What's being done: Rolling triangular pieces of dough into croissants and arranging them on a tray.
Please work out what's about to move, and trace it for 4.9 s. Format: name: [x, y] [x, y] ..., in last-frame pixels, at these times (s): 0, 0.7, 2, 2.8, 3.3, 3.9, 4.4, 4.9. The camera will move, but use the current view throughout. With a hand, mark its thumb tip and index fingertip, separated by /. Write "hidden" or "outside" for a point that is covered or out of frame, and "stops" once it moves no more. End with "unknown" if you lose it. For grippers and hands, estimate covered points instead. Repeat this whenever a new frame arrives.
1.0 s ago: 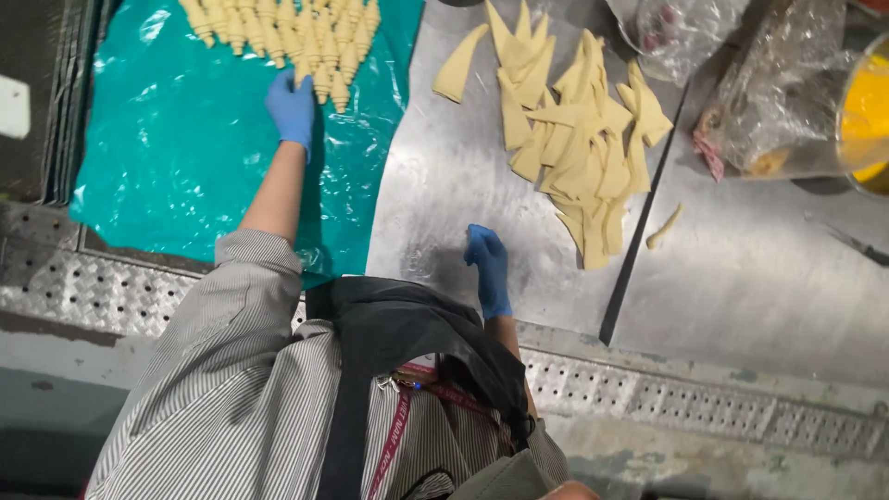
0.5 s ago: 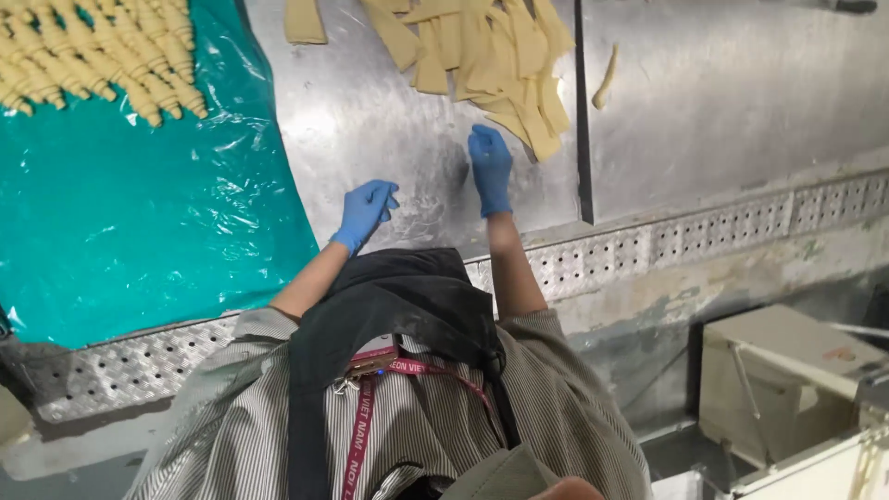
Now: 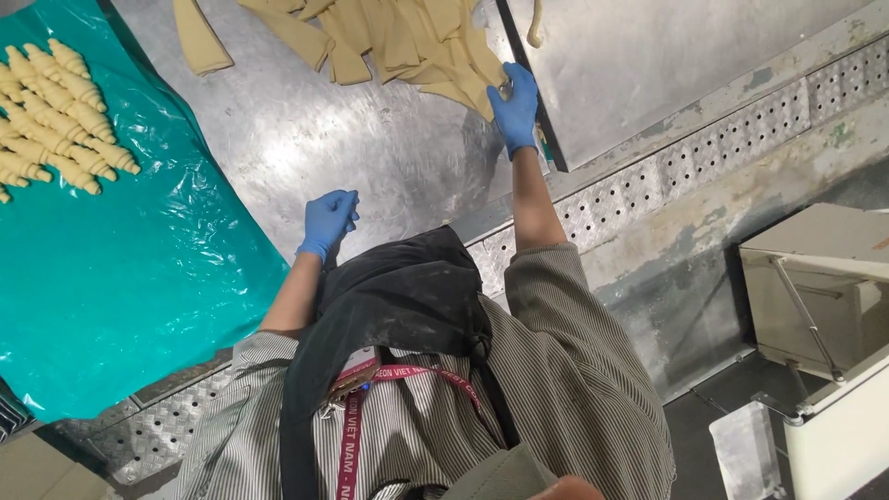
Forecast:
triangular piece of dough: [488, 64] [485, 47] [360, 192] [321, 161] [319, 160] [312, 166] [313, 156] [314, 158]
left hand: [356, 194]/[360, 205] [356, 191]/[359, 203] [378, 213]/[382, 203] [353, 198]/[360, 204] [358, 196]/[359, 212] [336, 219]/[319, 209] [334, 191]/[328, 192] [329, 201]/[325, 195]
right hand: [490, 89]/[508, 64] [503, 59]/[505, 50] [344, 188]/[345, 188] [270, 104]/[270, 110] [269, 90]/[260, 70] [351, 207]/[343, 191] [341, 188]/[341, 184] [348, 190]/[342, 175]

